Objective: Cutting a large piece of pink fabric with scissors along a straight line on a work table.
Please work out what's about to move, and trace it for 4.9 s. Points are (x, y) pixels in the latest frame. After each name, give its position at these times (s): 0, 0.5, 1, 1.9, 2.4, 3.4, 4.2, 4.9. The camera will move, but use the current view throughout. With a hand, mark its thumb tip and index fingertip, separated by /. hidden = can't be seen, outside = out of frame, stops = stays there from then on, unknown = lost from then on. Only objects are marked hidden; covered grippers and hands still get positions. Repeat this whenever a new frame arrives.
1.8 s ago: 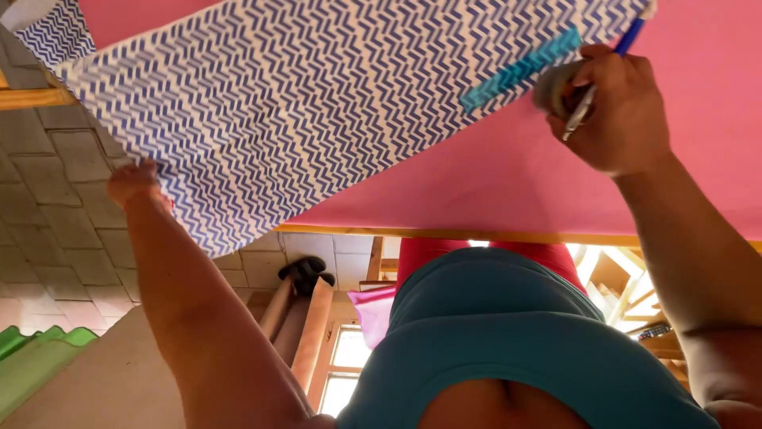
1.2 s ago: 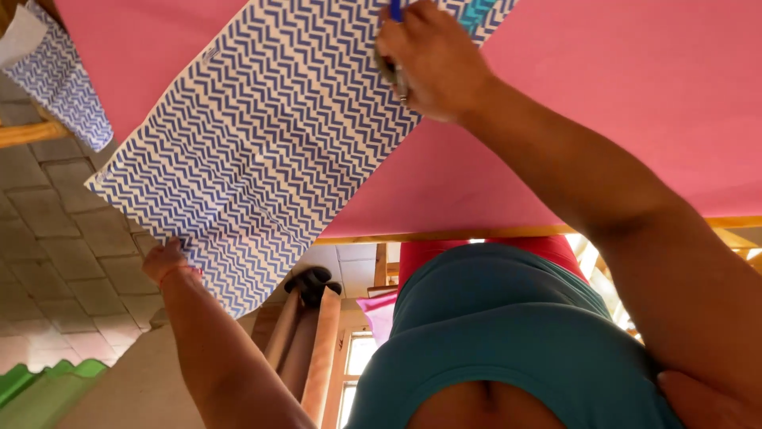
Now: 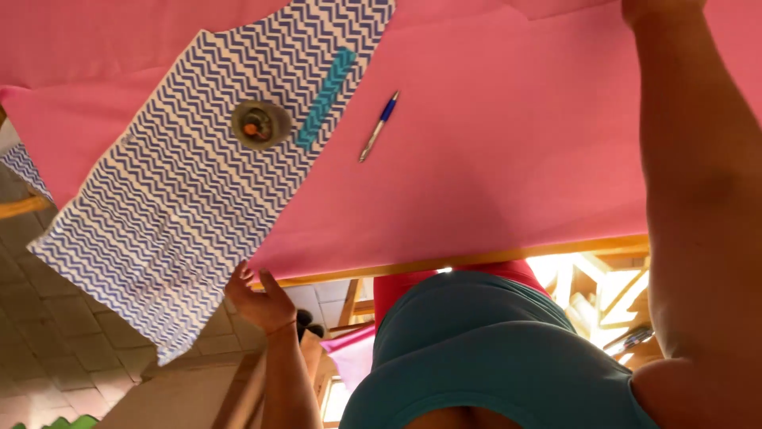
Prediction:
black-handled scissors: hidden hidden (628, 101) (416, 292) (415, 269) (412, 263) (413, 254) (413, 248)
left hand: (261, 271)/(243, 262) (375, 247)/(370, 233) (375, 141)/(359, 128) (389, 263)/(397, 252) (391, 266)/(400, 251) (390, 266)/(401, 249) (389, 262)/(401, 247) (390, 258)/(402, 246)

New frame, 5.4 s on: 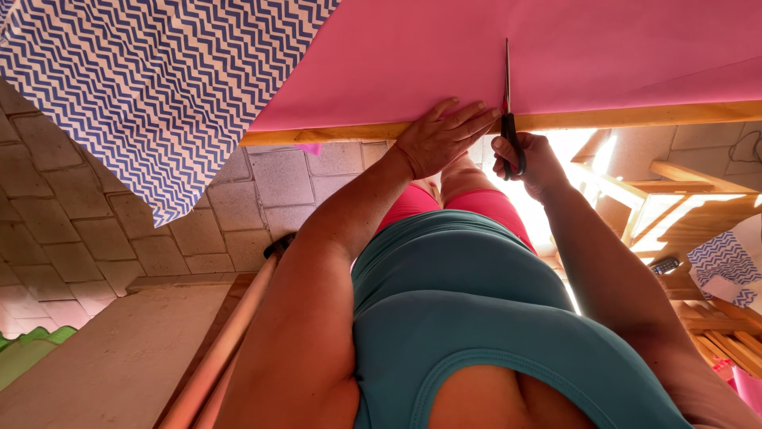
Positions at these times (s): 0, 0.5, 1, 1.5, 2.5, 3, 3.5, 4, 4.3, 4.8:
black-handled scissors: (508, 113) (510, 100) (510, 92) (509, 83) (510, 59) (512, 40) (514, 22) (515, 3) (515, 1) outside
right hand: (489, 137)/(500, 157) (487, 122)/(496, 150) (488, 112)/(496, 143) (489, 105)/(494, 133) (488, 80)/(495, 110) (490, 61)/(498, 92) (493, 42)/(501, 75) (494, 24)/(499, 60) (493, 22)/(499, 59) (492, 11)/(500, 49)

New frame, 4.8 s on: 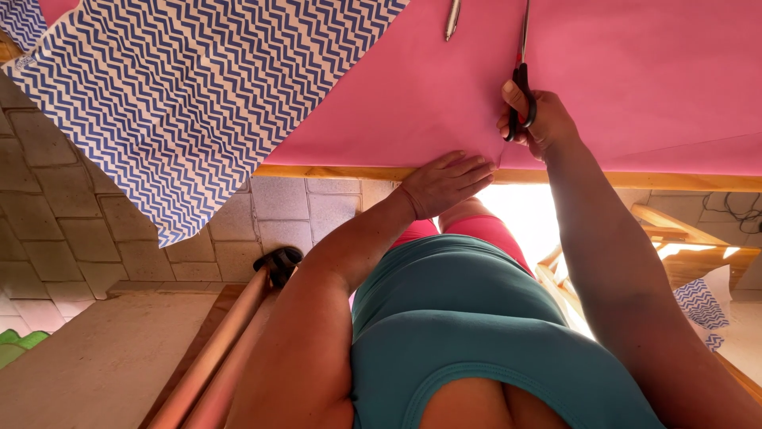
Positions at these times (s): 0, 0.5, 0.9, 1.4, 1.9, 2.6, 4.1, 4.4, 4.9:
black-handled scissors: (522, 63) (523, 51) (524, 46) (527, 34) (528, 20) outside outside outside (535, 162)
left hand: (474, 184)/(494, 177) (469, 184)/(490, 176) (468, 183)/(490, 177) (467, 182)/(489, 178) (468, 184)/(490, 178) (467, 185)/(488, 178) (467, 184)/(490, 176) (470, 183)/(492, 177) (444, 179)/(466, 154)
right hand: (500, 79)/(504, 110) (502, 69)/(506, 102) (502, 64)/(509, 96) (506, 52)/(511, 85) (507, 39)/(513, 74) (509, 12)/(514, 54) outside/(522, 29) outside/(520, 29) (510, 193)/(521, 197)

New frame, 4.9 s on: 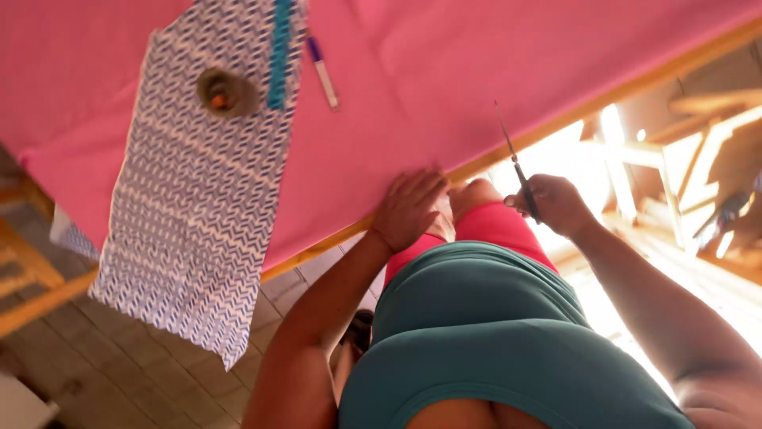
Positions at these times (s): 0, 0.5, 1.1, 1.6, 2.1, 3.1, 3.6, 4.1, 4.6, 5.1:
black-handled scissors: (517, 164) (519, 211) (482, 226) (464, 218) (496, 197) (515, 190) (520, 188) (507, 195) (498, 202) (511, 194)
left hand: (441, 208)/(450, 181) (438, 183)/(480, 132) (463, 198)/(528, 170) (480, 199)/(527, 168) (483, 194)/(522, 170) (486, 191)/(519, 173) (487, 189)/(518, 174) (483, 188)/(518, 176) (473, 185)/(524, 174) (495, 173)/(540, 166)
right hand: (505, 201)/(518, 200) (494, 236)/(500, 244) (458, 234)/(450, 245) (438, 222)/(431, 232) (471, 192)/(454, 215) (490, 182)/(471, 208) (495, 180)/(476, 207) (480, 189)/(462, 215) (469, 201)/(463, 223) (483, 191)/(474, 216)

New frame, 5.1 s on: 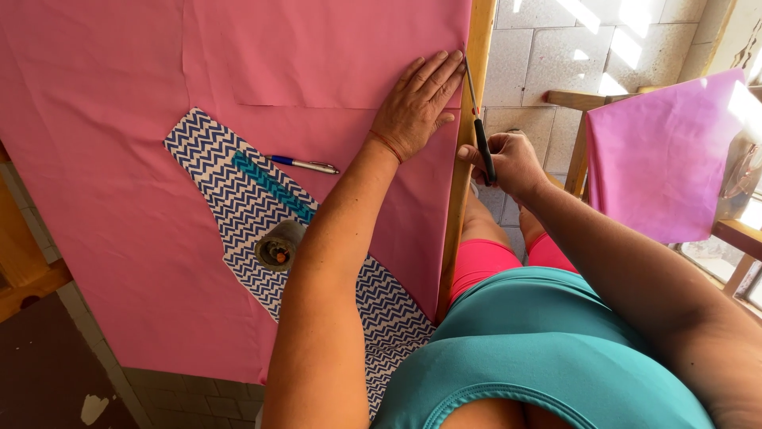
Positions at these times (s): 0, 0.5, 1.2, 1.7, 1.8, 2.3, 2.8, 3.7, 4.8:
black-handled scissors: (476, 118) (476, 114) (468, 113) (467, 112) (468, 111) (468, 101) (468, 100) (468, 87) (468, 75)
left hand: (452, 113)/(464, 66) (453, 112)/(464, 68) (450, 106)/(465, 66) (450, 106)/(464, 67) (450, 106)/(465, 68) (449, 105)/(464, 67) (448, 103)/(464, 67) (446, 97)/(464, 69) (453, 102)/(465, 72)
right hand: (456, 149)/(480, 168) (453, 145)/(477, 164) (443, 137)/(461, 170) (444, 136)/(461, 170) (444, 136)/(462, 170) (445, 128)/(463, 159) (446, 128)/(464, 161) (442, 114)/(460, 147) (444, 102)/(466, 136)

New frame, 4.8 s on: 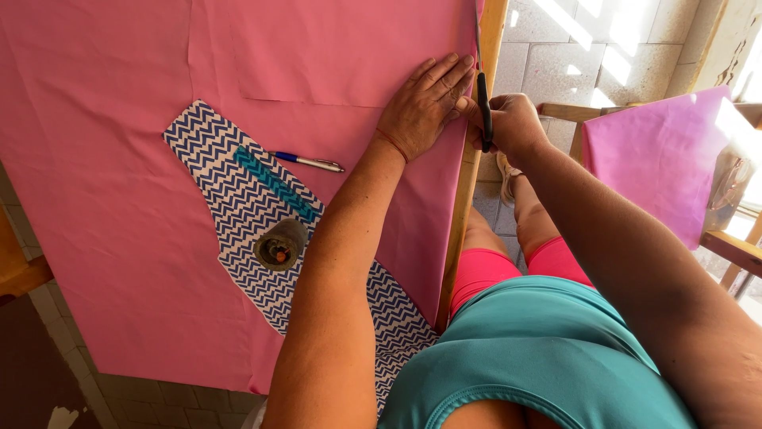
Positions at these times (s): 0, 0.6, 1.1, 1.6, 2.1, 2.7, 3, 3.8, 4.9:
black-handled scissors: (481, 73) (479, 64) (478, 58) (478, 52) (477, 43) (477, 33) (478, 31) (478, 19) (476, 1)
right hand: (455, 99)/(476, 133) (453, 91)/(471, 127) (452, 83)/(470, 112) (452, 77)/(471, 116) (449, 67)/(462, 105) (450, 59)/(470, 98) (451, 57)/(472, 98) (449, 44)/(475, 87) (448, 25)/(471, 69)

